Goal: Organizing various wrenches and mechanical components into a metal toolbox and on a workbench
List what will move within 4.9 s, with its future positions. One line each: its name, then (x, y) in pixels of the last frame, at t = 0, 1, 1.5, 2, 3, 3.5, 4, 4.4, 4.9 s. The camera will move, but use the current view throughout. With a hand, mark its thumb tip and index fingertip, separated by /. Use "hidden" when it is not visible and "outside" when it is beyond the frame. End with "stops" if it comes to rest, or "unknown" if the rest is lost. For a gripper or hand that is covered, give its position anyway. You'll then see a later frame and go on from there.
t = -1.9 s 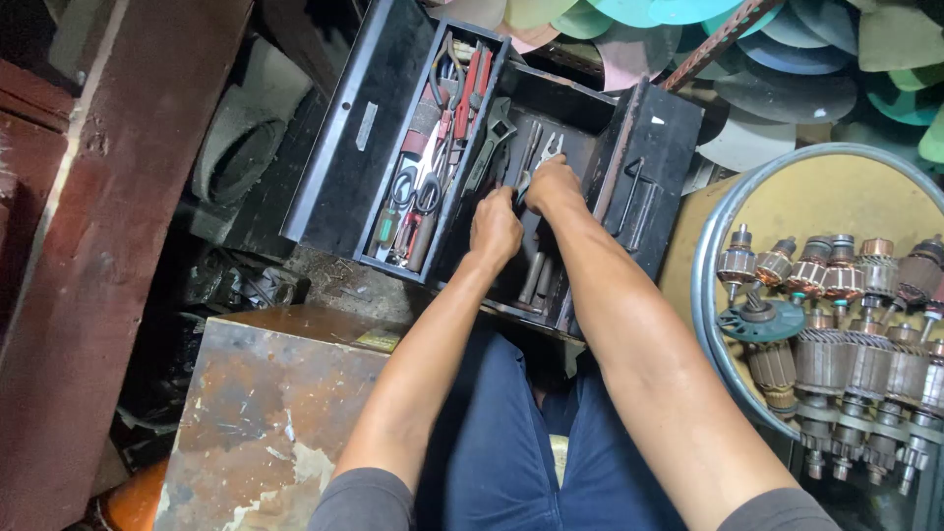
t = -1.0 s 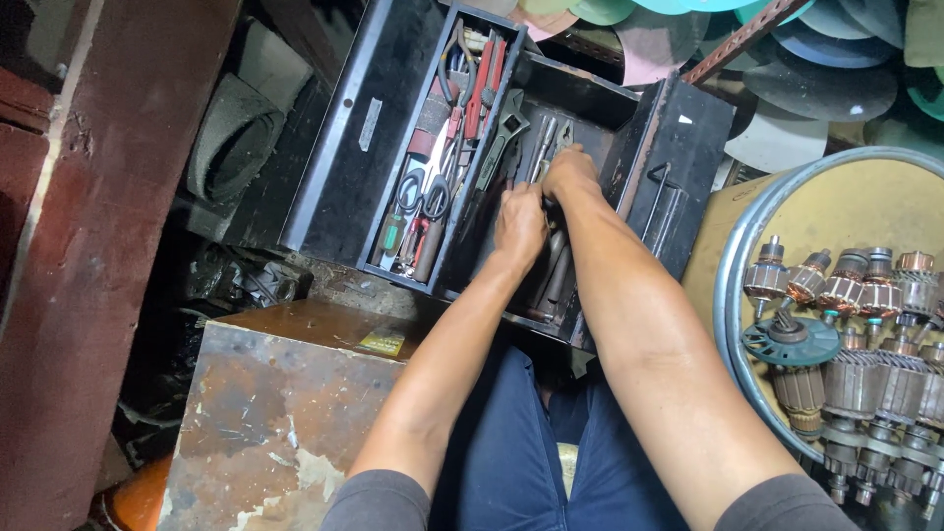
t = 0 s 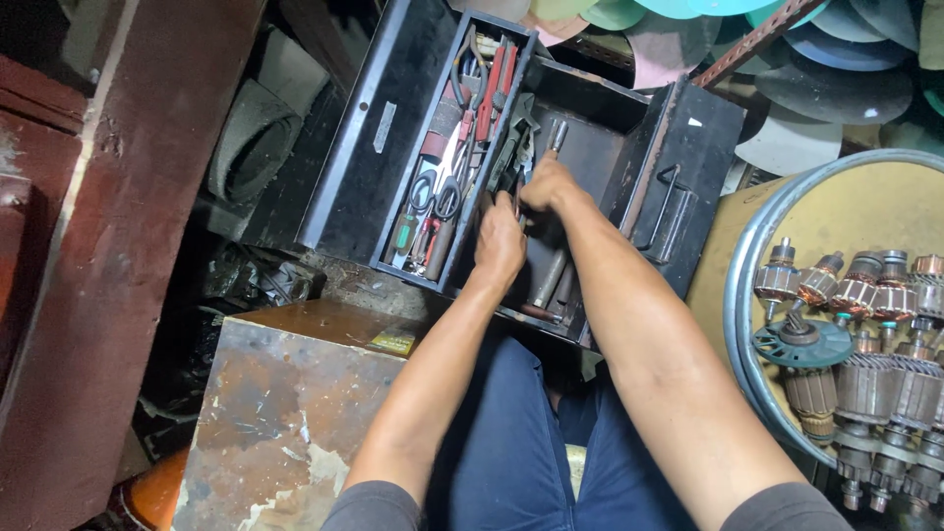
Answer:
combination pliers with gray-yellow handles: (524, 165) (560, 169) (559, 172) (570, 149) (551, 147) stops
pliers with yellow-black handles: hidden hidden hidden hidden outside outside outside outside (329, 453)
left hand: (520, 228)/(511, 212) (537, 226)/(539, 218) (560, 259)/(550, 248) (554, 261)/(545, 246) outside outside outside outside (298, 489)/(291, 463)
right hand: (525, 194)/(556, 160) (550, 194)/(579, 171) (554, 197)/(579, 172) (558, 185)/(559, 177) outside outside outside outside (326, 496)/(325, 430)

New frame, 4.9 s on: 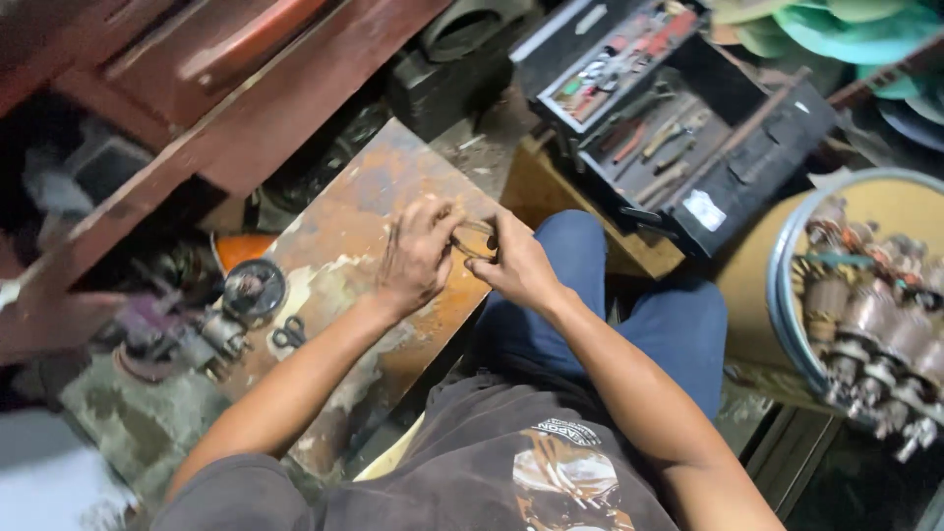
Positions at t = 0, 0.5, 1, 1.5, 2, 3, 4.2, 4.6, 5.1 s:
pliers with yellow-black handles: (472, 237) (606, 173) (649, 175) (680, 134) (673, 136) hidden hidden hidden hidden
black-handled scissors: (292, 338) (292, 338) (292, 338) (292, 338) hidden hidden (331, 312) (339, 306) (362, 297)
left hand: (449, 244)/(466, 211) (611, 202)/(595, 186) (644, 188)/(642, 173) (685, 125)/(679, 142) (705, 126)/(651, 163) (673, 133)/(652, 144) (280, 328)/(291, 331) (311, 338)/(311, 332) (336, 323)/(318, 319)
right hand: (464, 263)/(481, 215) (596, 207)/(617, 198) (636, 210)/(648, 200) (647, 160)/(664, 158) (653, 147)/(662, 147) (656, 144)/(648, 150) (327, 345)/(304, 324) (334, 341)/(300, 332) (356, 319)/(327, 301)

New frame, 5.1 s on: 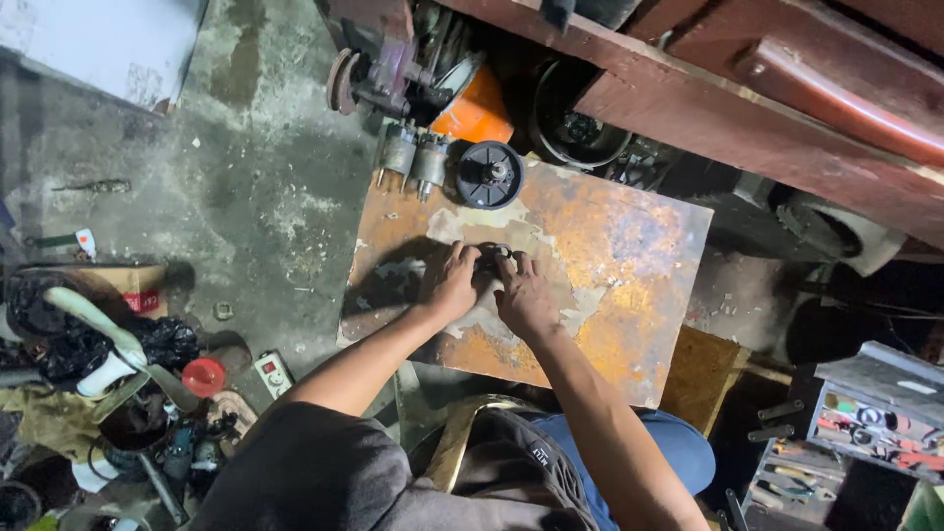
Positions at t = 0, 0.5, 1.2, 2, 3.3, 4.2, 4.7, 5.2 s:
black-handled scissors: (493, 258) (523, 297) (766, 473) outside outside outside outside outside
left hand: (482, 277)/(477, 258) (504, 293)/(516, 278) (716, 410)/(719, 414) outside outside outside outside outside
right hand: (499, 297)/(500, 257) (517, 311)/(531, 288) (714, 457)/(725, 454) outside outside outside outside outside

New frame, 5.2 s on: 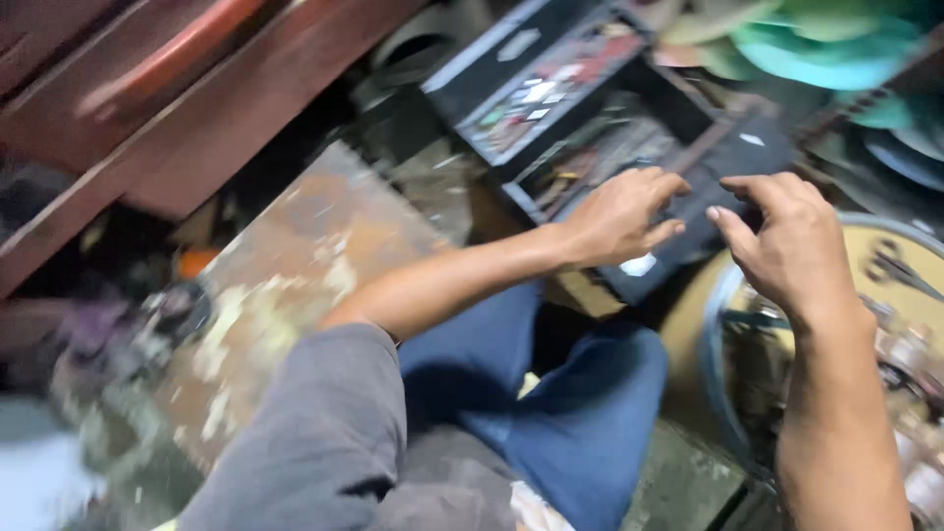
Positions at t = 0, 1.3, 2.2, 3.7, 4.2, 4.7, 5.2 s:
dark metal cantilever toolbox: (612, 145) (612, 145) (612, 145) (612, 145) (528, 169) (531, 165) (563, 171)
left hand: (675, 227)/(683, 193) (190, 334)/(187, 340) (351, 257)/(360, 246) (406, 187)/(408, 175) (387, 109)/(356, 72) (378, 112)/(385, 92) (409, 158)/(419, 119)
right hand: (721, 217)/(730, 185) (220, 343)/(223, 328) (372, 227)/(371, 211) (481, 198)/(484, 183) (506, 203)/(513, 190) (521, 221)/(528, 195) (546, 242)/(546, 216)

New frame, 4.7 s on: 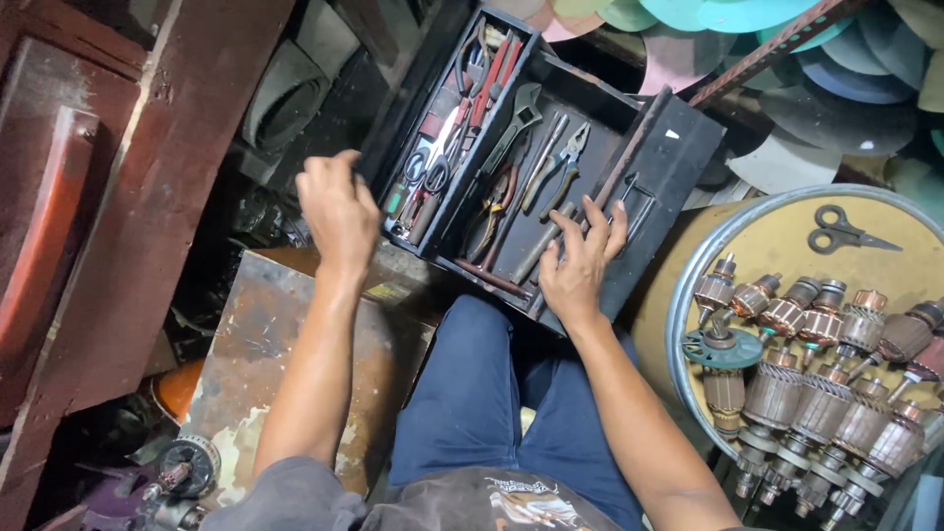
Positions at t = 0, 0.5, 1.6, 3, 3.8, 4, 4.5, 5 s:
dark metal cantilever toolbox: (540, 174) (575, 175) (582, 170) (553, 181) (574, 190) (578, 192) (576, 199) (532, 204)
left hand: (361, 179)/(361, 156) (411, 217)/(410, 175) (480, 233)/(479, 200) (479, 215)/(478, 188) (491, 225)/(473, 183) (493, 227)/(474, 183) (490, 232)/(470, 186) (487, 236)/(460, 189)
right hand: (551, 242)/(552, 215) (586, 257)/(577, 232) (592, 244)/(582, 223) (627, 245)/(670, 232) (633, 265)/(646, 271) (633, 268)/(646, 276) (626, 269)/(645, 275) (598, 255)/(636, 243)

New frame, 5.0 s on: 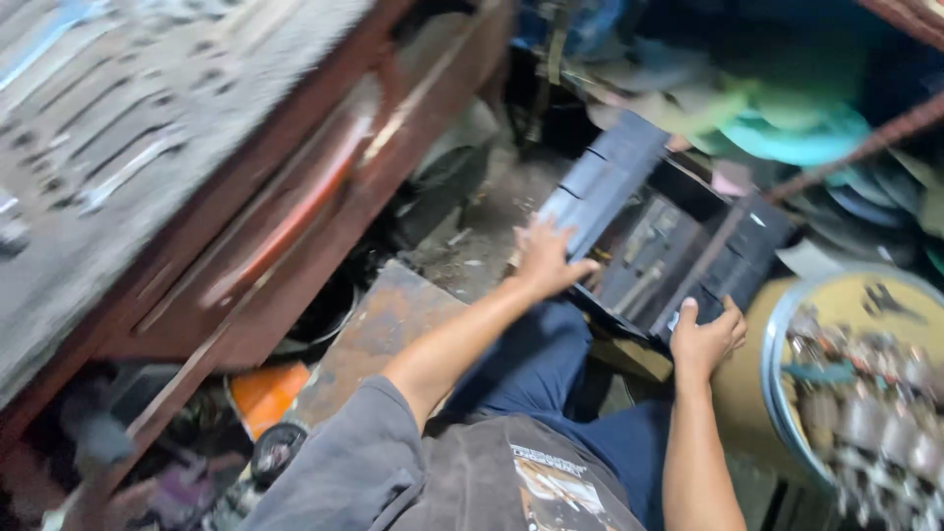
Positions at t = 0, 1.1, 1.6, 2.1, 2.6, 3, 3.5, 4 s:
left hand: (595, 266)/(576, 228) (170, 71)/(138, 47) outside outside outside outside outside outside
right hand: (688, 304)/(727, 297) (258, 118)/(213, 78) (94, 204)/(29, 175) outside outside outside outside outside

